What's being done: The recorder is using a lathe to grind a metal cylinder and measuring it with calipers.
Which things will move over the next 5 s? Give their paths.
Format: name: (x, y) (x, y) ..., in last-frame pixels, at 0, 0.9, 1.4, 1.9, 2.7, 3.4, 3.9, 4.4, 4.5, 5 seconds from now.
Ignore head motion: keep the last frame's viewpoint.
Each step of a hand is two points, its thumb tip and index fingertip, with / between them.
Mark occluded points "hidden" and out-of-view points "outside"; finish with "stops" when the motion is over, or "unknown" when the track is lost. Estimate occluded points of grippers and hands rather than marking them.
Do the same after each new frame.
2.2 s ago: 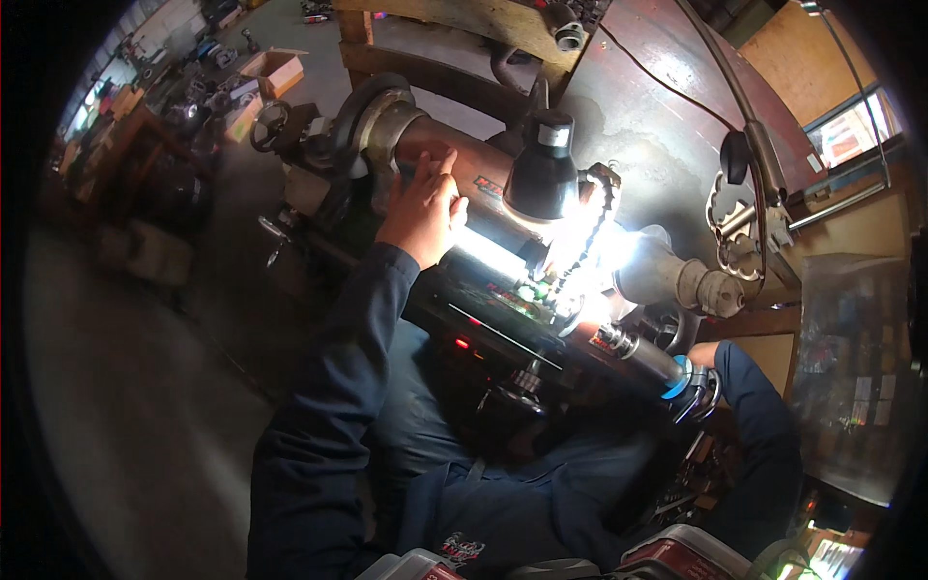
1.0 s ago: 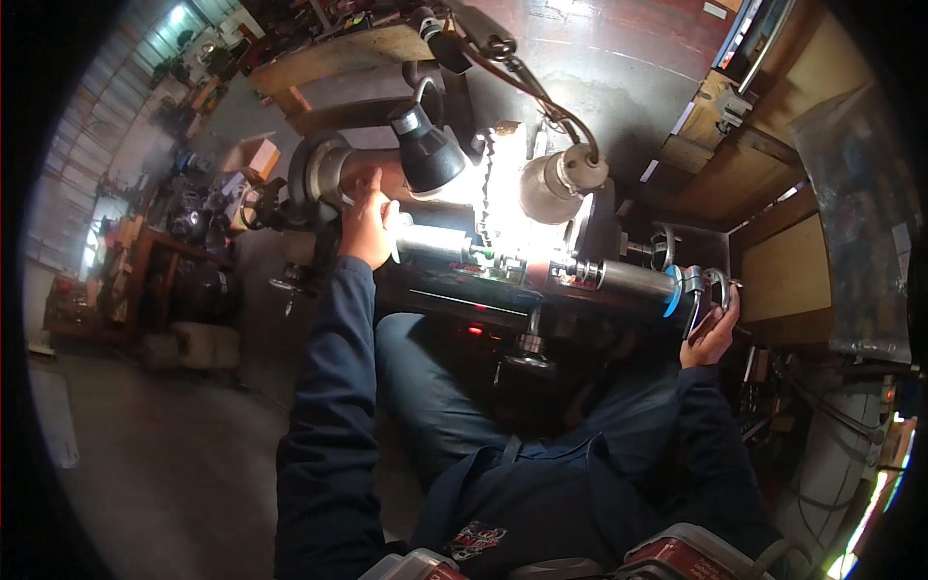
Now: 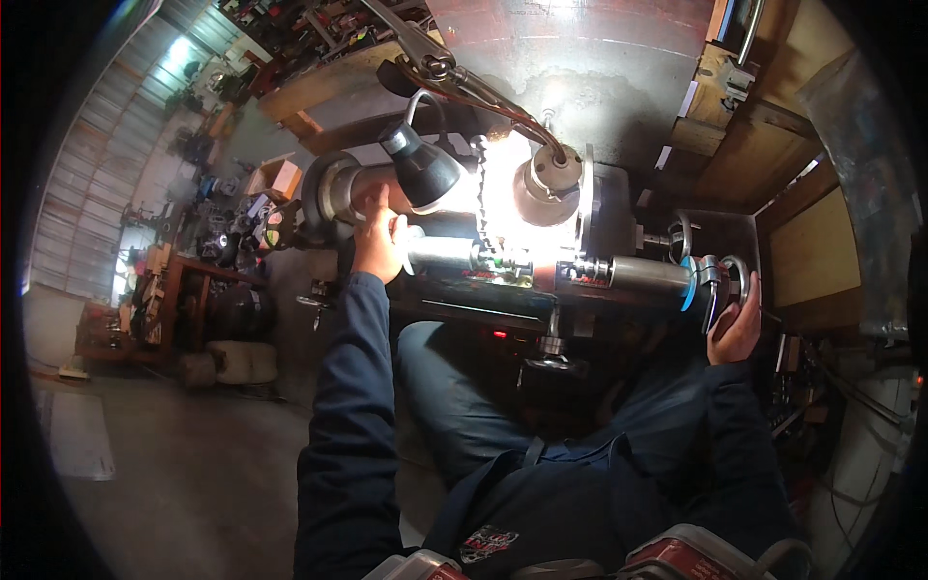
steel vernier calipers: hidden hidden (832, 416) (834, 424) (776, 246) (512, 304) (522, 311) stops
orange and steel swinging lathe carriage with shaft: (544, 268) (545, 259) (533, 276) (548, 284) stops
chrome spindle handwheel: (735, 287) (740, 314) stops
left hand: (401, 220)/(384, 188) (372, 217)/(375, 215) (387, 228)/(383, 208) (407, 233)/(394, 222) (410, 237)/(394, 229) (404, 250)/(388, 241) stops
right hand: (734, 299)/(752, 271) (790, 402)/(794, 404) (815, 416)/(818, 418) (829, 428)/(814, 425) (767, 274)/(774, 284) (512, 346)/(494, 342) (527, 338)/(504, 346) (539, 339)/(513, 352) (540, 339)/(514, 353) (526, 348)/(502, 358)

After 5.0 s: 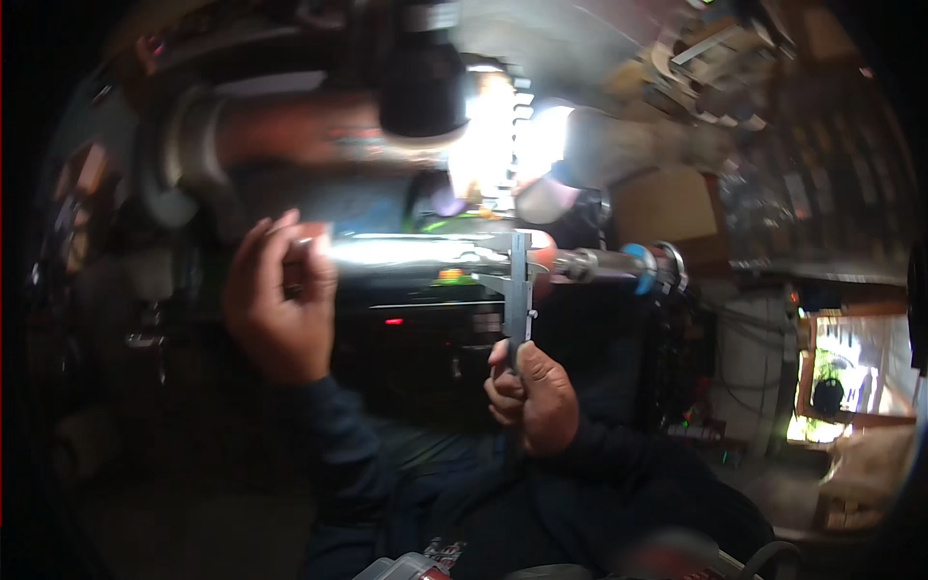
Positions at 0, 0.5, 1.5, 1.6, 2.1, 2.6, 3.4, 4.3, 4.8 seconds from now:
steel vernier calipers: (518, 297) (694, 311) hidden hidden hidden hidden hidden hidden hidden
orange and steel swinging lathe carriage with shaft: (538, 257) (507, 275) (533, 294) stops
spoked feed handwheel with crank pin: (587, 204) (587, 204) (587, 204) (587, 204) (558, 200) (540, 194) (556, 200) (581, 204) (570, 205)
small chrome cross-feed handwheel: (484, 344) (484, 344) (483, 345) (485, 342) (500, 345) (502, 352) (509, 349) (534, 341) (517, 340)
left hand: (314, 240)/(293, 223) (263, 262)/(247, 245) (410, 339)/(425, 347) (411, 338)/(426, 347) (416, 345)/(431, 346) (411, 344)/(432, 352) (484, 364)/(477, 352) (486, 354)/(483, 332) (453, 350)/(439, 337)
right hand: (530, 341)/(494, 360) (692, 326)/(692, 331) (649, 221)/(649, 203) (623, 202)/(624, 183) (570, 196)/(561, 191) (559, 203)/(551, 197) (567, 204)/(564, 209) (590, 206)/(584, 224) (578, 184)/(572, 181)

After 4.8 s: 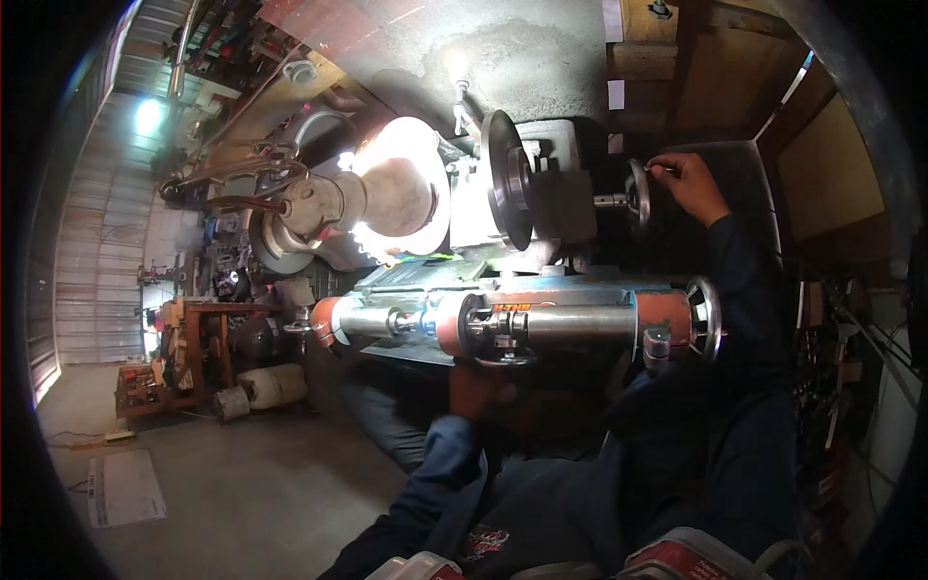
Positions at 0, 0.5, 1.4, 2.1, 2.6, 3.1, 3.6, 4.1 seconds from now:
left hand: (497, 356)/(492, 342) (535, 364)/(539, 353) (488, 343)/(518, 339) (504, 353)/(484, 328) (518, 361)/(525, 330) (522, 357)/(526, 323) (517, 364)/(528, 336) (542, 358)/(533, 320)
right hand: (653, 168)/(652, 165) (662, 196)/(661, 198) (652, 204)/(653, 206) (667, 203)/(666, 195) (653, 224)/(657, 235) (656, 172)/(657, 172) (653, 176)/(651, 173) (655, 194)/(658, 194)

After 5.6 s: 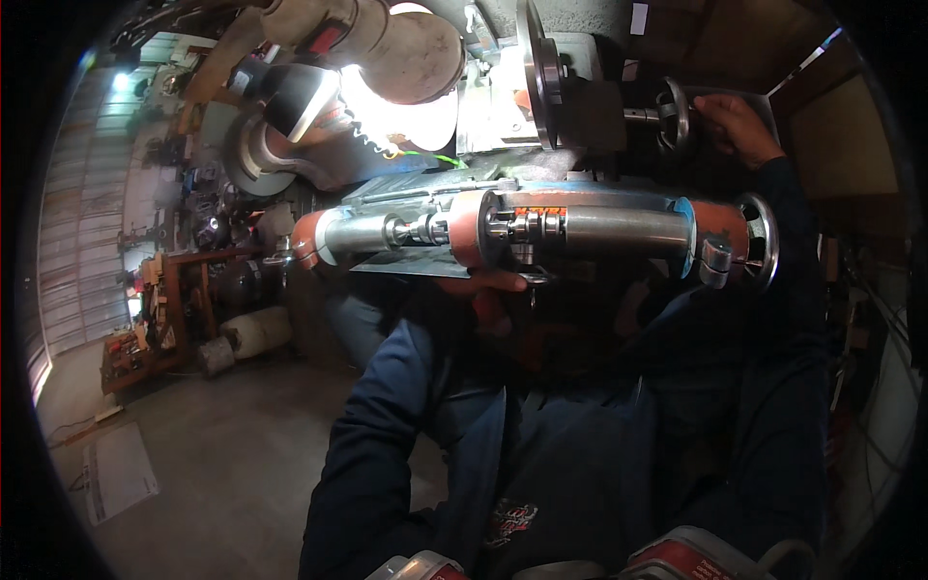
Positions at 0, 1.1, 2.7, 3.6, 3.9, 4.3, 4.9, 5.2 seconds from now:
small chrome cross-feed handwheel: (515, 280) hidden (495, 292) (508, 291) (505, 296) (529, 283) stops
right hand: (698, 98)/(702, 116) (678, 119)/(677, 129) (696, 155)/(697, 166) (701, 127)/(706, 143) (683, 160)/(681, 166) (689, 92)/(685, 87) (686, 93)/(686, 95) (686, 156)/(689, 163)

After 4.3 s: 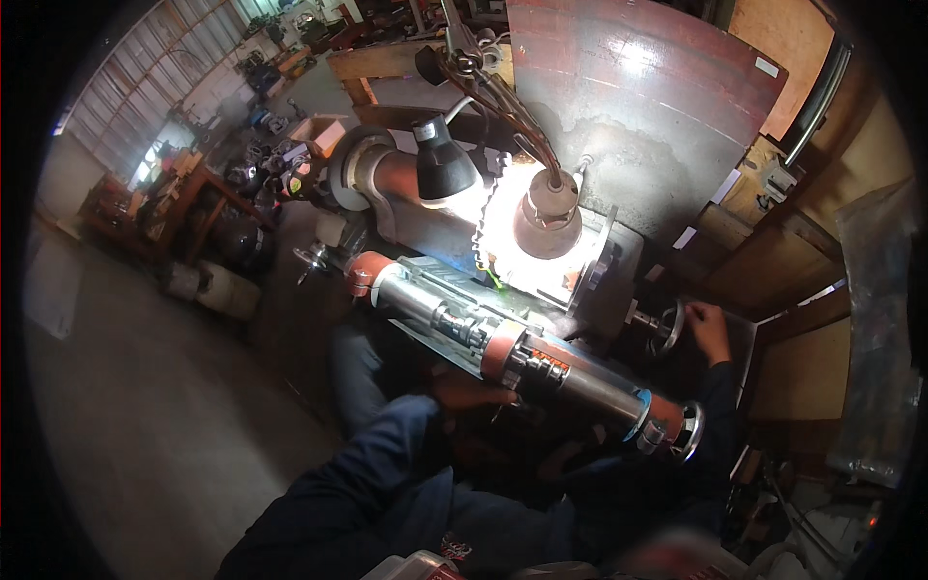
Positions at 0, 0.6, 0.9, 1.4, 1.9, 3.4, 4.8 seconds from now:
small chrome cross-feed handwheel: (508, 403) (504, 401) (509, 400) (505, 396) (465, 374) (477, 402) (477, 402)
left hand: (509, 399)/(512, 369) (523, 426)/(514, 401) (531, 433)/(528, 432) (486, 409)/(482, 398) (460, 399)/(462, 374) (615, 516)/(637, 493) (566, 305)/(574, 301)
right hand: (688, 310)/(687, 305) (685, 311)/(685, 312) (662, 357)/(661, 363) (687, 320)/(687, 324) (734, 376)/(725, 370) (804, 539)/(828, 541) (598, 260)/(608, 235)

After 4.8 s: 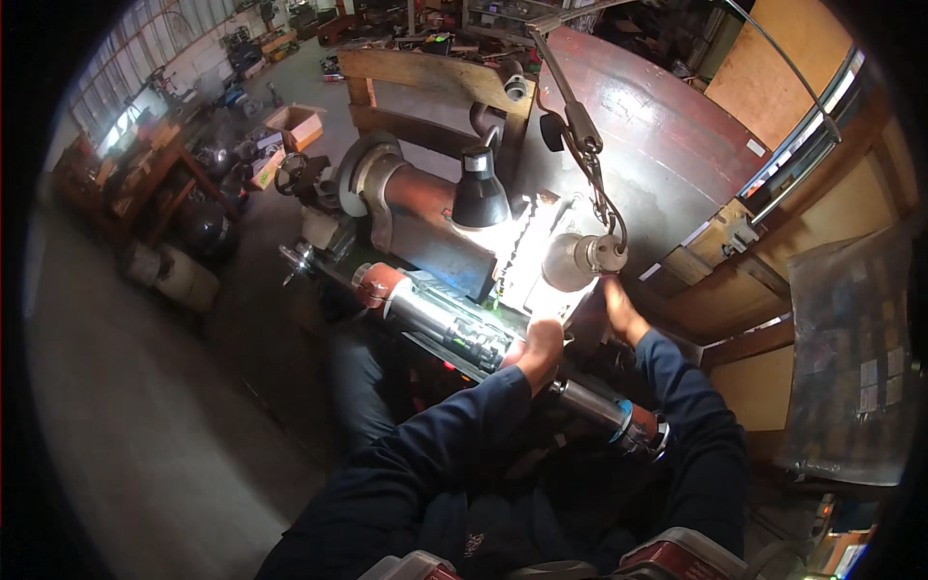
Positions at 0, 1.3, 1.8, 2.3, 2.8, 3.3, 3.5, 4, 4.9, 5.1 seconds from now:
orange and steel swinging lathe carriage with shaft: (513, 355) (513, 355) (513, 355) (513, 355) (513, 355) (513, 355) (513, 355) (513, 355) (528, 344) (533, 338)
chrome spindle handwheel: (661, 439) (661, 439) (661, 439) (661, 439) (661, 439) (661, 439) (661, 439) (661, 439) (667, 420) (673, 412)
large metal disc: (586, 300) (586, 311) (580, 305) (582, 302) (582, 304) (601, 298) (628, 386) hidden hidden hidden
left hand: (549, 326)/(555, 322) (551, 336)/(554, 329) (544, 327)/(551, 319) (551, 309)/(561, 299) (550, 308)/(561, 300) (579, 316)/(587, 310) (608, 378)/(626, 369) (472, 436)/(478, 425) (419, 249)/(413, 247) (420, 235)/(414, 231)
right hand: (589, 290)/(597, 269) (594, 299)/(606, 268) (579, 313)/(599, 266) (580, 313)/(601, 273) (588, 295)/(594, 272) (599, 300)/(609, 275) (652, 361)/(633, 333) (541, 387)/(546, 361) (682, 399)/(673, 371) (683, 397)/(675, 367)

